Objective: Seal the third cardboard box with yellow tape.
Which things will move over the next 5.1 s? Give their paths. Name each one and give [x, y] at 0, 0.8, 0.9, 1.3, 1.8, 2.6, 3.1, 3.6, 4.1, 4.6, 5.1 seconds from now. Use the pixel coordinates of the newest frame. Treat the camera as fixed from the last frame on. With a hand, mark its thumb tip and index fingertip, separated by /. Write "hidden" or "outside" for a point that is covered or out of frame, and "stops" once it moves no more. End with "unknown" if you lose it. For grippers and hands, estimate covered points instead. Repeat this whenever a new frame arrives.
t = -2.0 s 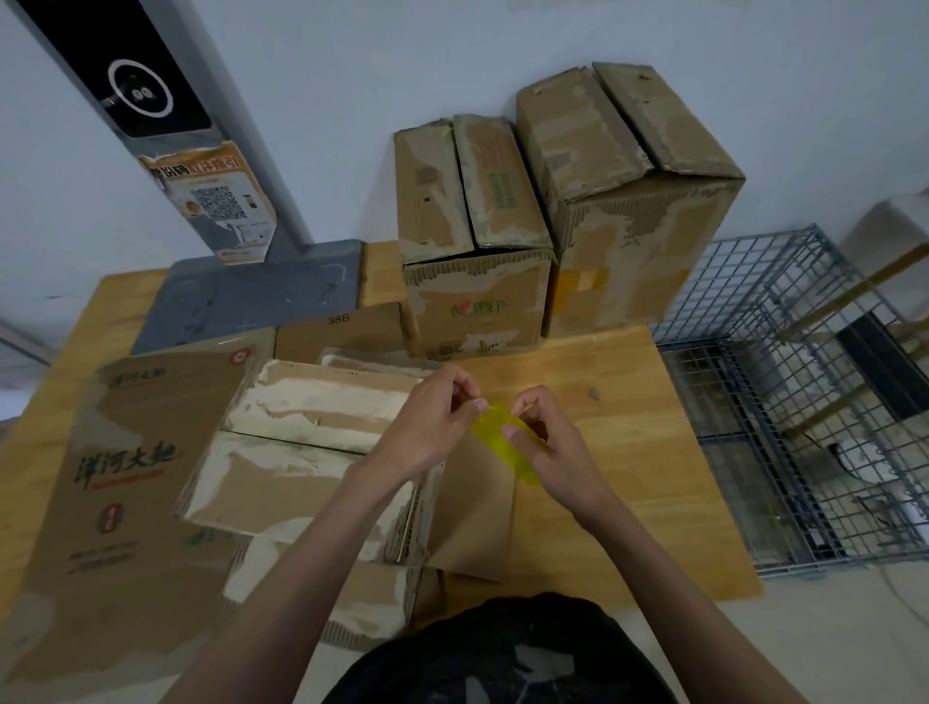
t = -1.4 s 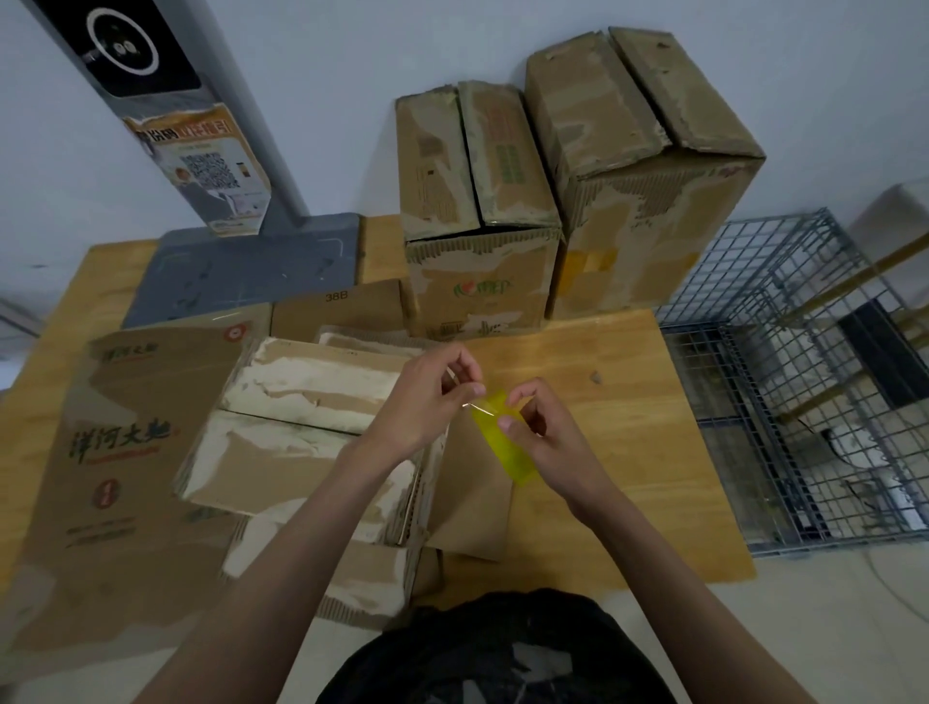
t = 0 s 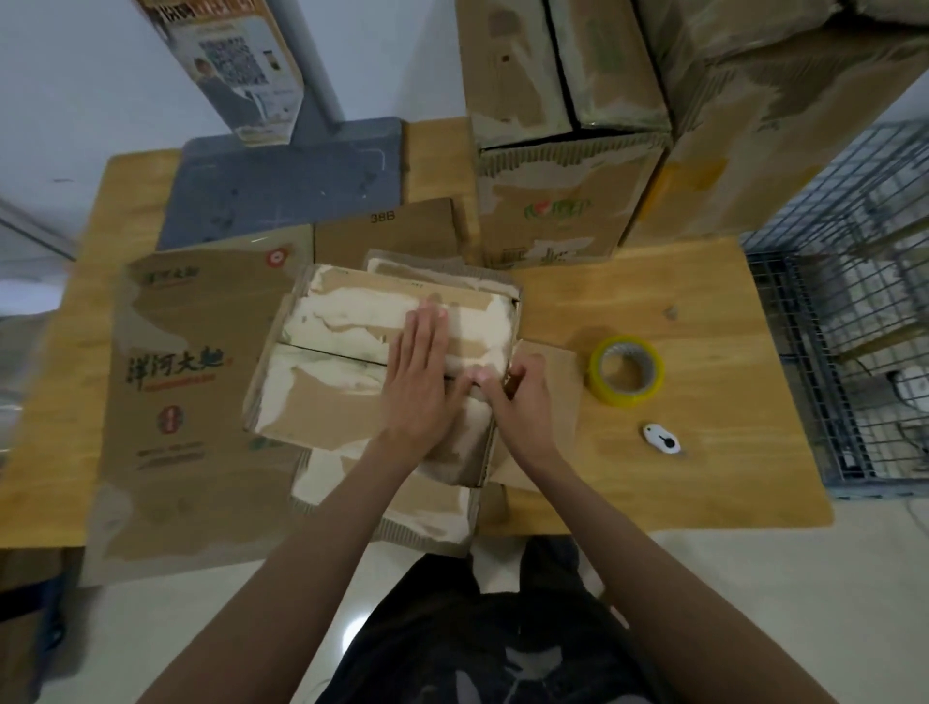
yellow tape roll: [626, 372] [626, 372] [626, 372] [626, 372] [626, 372] [630, 363] [622, 365] [583, 416] [534, 447] [528, 441] [531, 437]
left hand: [471, 365]/[435, 314] [277, 335]/[286, 323] [273, 336]/[293, 342] [276, 358]/[298, 358] [310, 375]/[272, 337] [588, 334]/[591, 312] [600, 338]/[597, 339] [531, 276]/[529, 279] [512, 280]/[509, 274] [512, 286]/[508, 273] [491, 328]/[518, 291]
right hand: [484, 371]/[510, 381] [493, 380]/[503, 374] [492, 381]/[499, 369] [520, 358]/[518, 335] [521, 366]/[531, 335] [633, 400]/[637, 367] [623, 393]/[628, 369] [590, 400]/[587, 426] [531, 412]/[529, 437] [520, 400]/[517, 417] [527, 412]/[516, 419]

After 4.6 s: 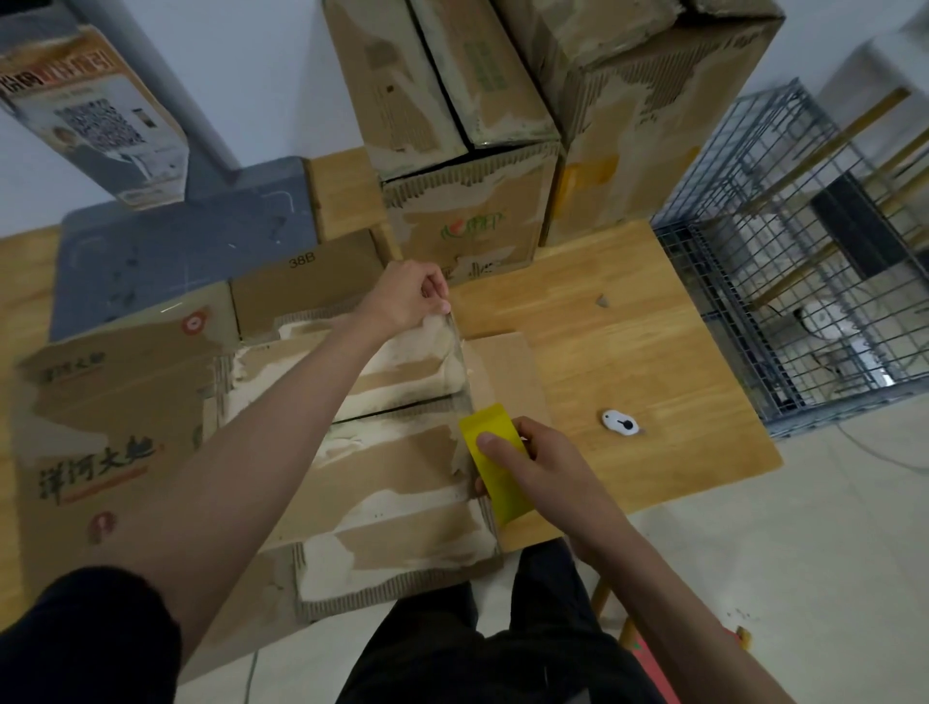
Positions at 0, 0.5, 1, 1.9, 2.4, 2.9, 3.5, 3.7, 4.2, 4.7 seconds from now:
yellow tape roll: [496, 463] [498, 460] [530, 537] [510, 543] [507, 547] [545, 499] [546, 511] stops
cardboard box with torn white patches: [345, 427] [345, 427] [345, 427] [345, 427] [345, 427] [365, 416] [366, 428] stops
left hand: [448, 309]/[442, 296] [436, 355]/[455, 313] [439, 352]/[463, 314] [434, 359]/[460, 321] [453, 507]/[489, 459] [489, 469]/[517, 426] [450, 357]/[440, 303] [484, 417]/[478, 355] [506, 496]/[509, 440] [512, 505]/[499, 461]
right hand: [479, 429]/[480, 444] [488, 438]/[479, 446] [528, 484]/[528, 532] [514, 523]/[504, 542] [507, 524]/[497, 532] [539, 458]/[533, 478] [534, 484]/[532, 502] [540, 483]/[536, 498] [585, 446]/[576, 466] [617, 422]/[616, 417]

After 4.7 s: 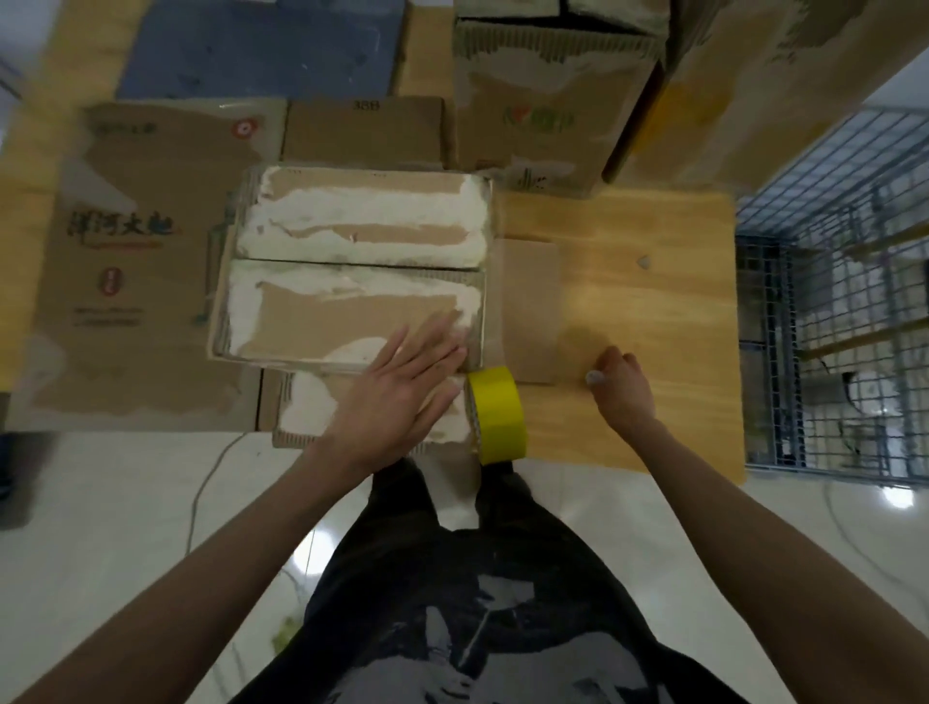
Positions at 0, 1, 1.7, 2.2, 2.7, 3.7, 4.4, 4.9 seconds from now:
yellow tape roll: [496, 414] [503, 422] [493, 427] [482, 444] [475, 446] [474, 450] stops
small white cutter: [595, 377] [483, 315] [473, 317] [469, 317] [496, 383] [510, 393] [561, 382] [578, 407]
left hand: [456, 383]/[463, 345] [503, 389]/[508, 411] [490, 383]/[476, 423] [489, 410]/[475, 440] [472, 415]/[483, 423] [472, 411]/[482, 427] [465, 416]/[473, 429] [467, 418]/[473, 429]
right hand: [600, 377]/[602, 373] [473, 315]/[464, 311] [465, 317]/[456, 313] [463, 318]/[454, 309] [491, 390]/[482, 379] [503, 397]/[490, 390] [554, 378]/[566, 377] [486, 387]/[476, 400]

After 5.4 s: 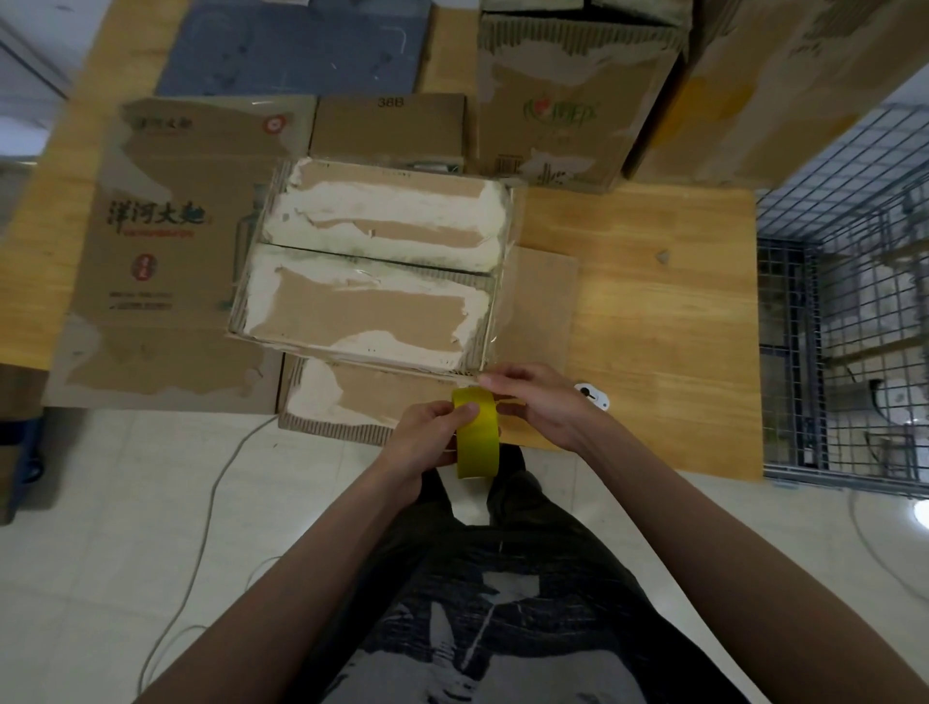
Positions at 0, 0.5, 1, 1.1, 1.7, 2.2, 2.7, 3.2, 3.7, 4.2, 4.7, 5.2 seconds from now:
yellow tape roll: [476, 433] [481, 438] [485, 457] [491, 460] [638, 334] [625, 311] [598, 309] [611, 294] [607, 297] [619, 286] [607, 291] [597, 305]
left hand: [477, 401]/[481, 413] [480, 410]/[485, 421] [485, 430]/[485, 441] [492, 436]/[491, 445] [660, 328]/[645, 264] [634, 307]/[626, 273] [616, 295]/[590, 256] [612, 286]/[574, 245] [597, 245]/[565, 243] [596, 229]/[572, 242] [583, 244]/[573, 241] [552, 260]/[557, 267]
right hand: [477, 382]/[479, 383] [464, 383]/[482, 389] [463, 386]/[496, 363] [471, 396]/[501, 381] [623, 361]/[631, 356] [604, 326]/[609, 326] [584, 321]/[584, 318] [601, 307]/[599, 291] [601, 302]/[594, 290] [603, 292]/[600, 285] [598, 294]/[605, 301] [584, 313]/[609, 330]

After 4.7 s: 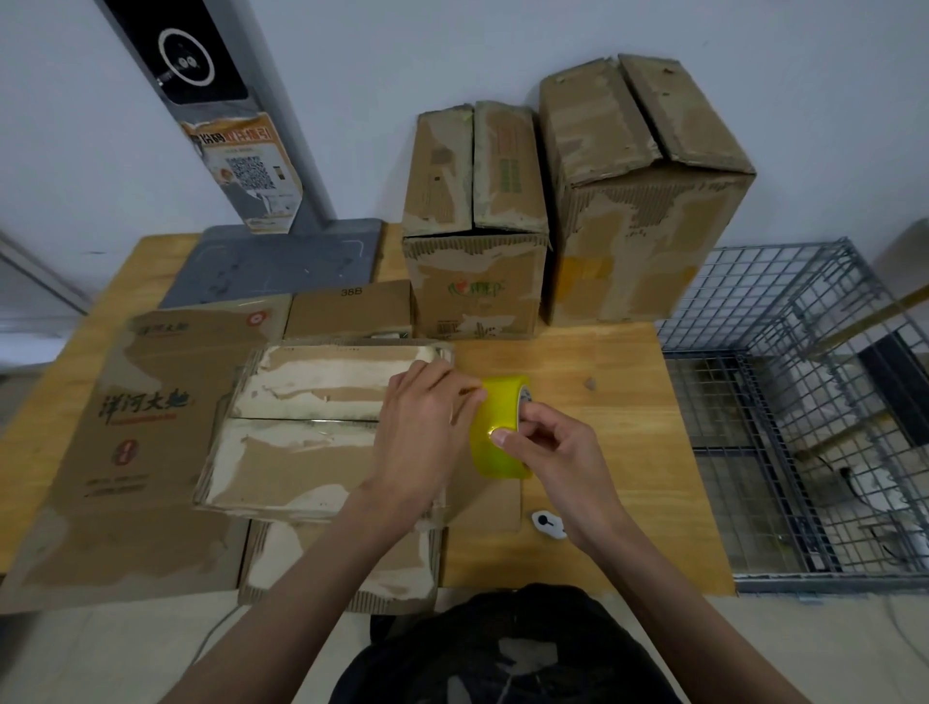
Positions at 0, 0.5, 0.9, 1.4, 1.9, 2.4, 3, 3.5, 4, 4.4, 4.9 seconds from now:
yellow tape roll: [501, 427] [492, 439] [496, 450] [504, 438] [521, 407] [543, 421] [556, 436] stops
left hand: [479, 392]/[474, 390] [460, 406]/[461, 412] [465, 439]/[459, 433] [484, 397]/[468, 396] [499, 350]/[471, 349] [485, 398]/[471, 386] [438, 521]/[428, 508] [423, 508]/[437, 493] [427, 481]/[441, 479] [437, 377]/[447, 374] [447, 369]/[459, 353]
right hand: [495, 430]/[507, 434] [482, 448]/[511, 459] [489, 454]/[493, 455] [500, 437]/[515, 388] [520, 395]/[528, 386] [537, 421]/[551, 391] [537, 459]/[532, 442] [442, 510]/[442, 518] [423, 494]/[429, 495] [423, 495]/[424, 496] [432, 496]/[436, 492]

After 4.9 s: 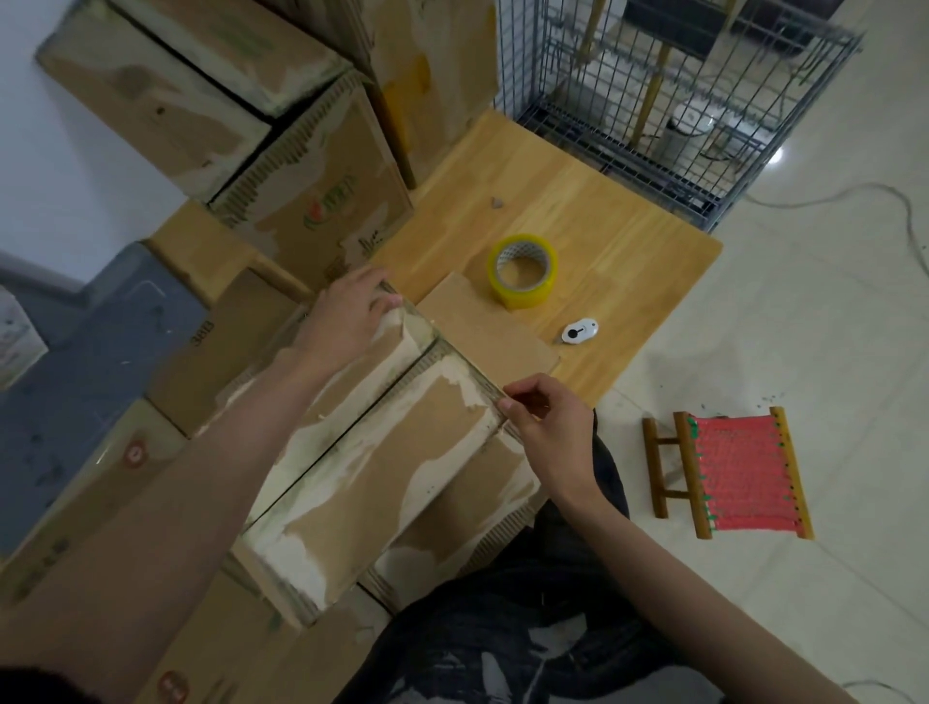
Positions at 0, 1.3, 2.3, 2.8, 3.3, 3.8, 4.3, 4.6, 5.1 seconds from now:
yellow tape roll: [523, 270] [523, 270] [523, 270] [523, 270] [523, 270] [523, 270] [497, 269] [355, 280] [207, 365]
cardboard box with torn white patches: [351, 438] [345, 453] [337, 460] [259, 496] [273, 506] [283, 495] [291, 487] [318, 515] [302, 527]
left hand: [397, 293]/[388, 271] [395, 301]/[395, 291] [242, 518]/[238, 521] [127, 413]/[100, 412] [198, 519]/[130, 540] [245, 503]/[162, 512] [213, 416]/[171, 406] [241, 437]/[206, 426] [144, 398]/[142, 372]
right hand: [506, 397]/[506, 391] [489, 398]/[494, 405] [379, 327]/[391, 325] [380, 373]/[405, 356] [371, 401]/[392, 374] [466, 346]/[472, 340] [506, 293]/[500, 279] [379, 300]/[371, 286] [244, 387]/[231, 378]

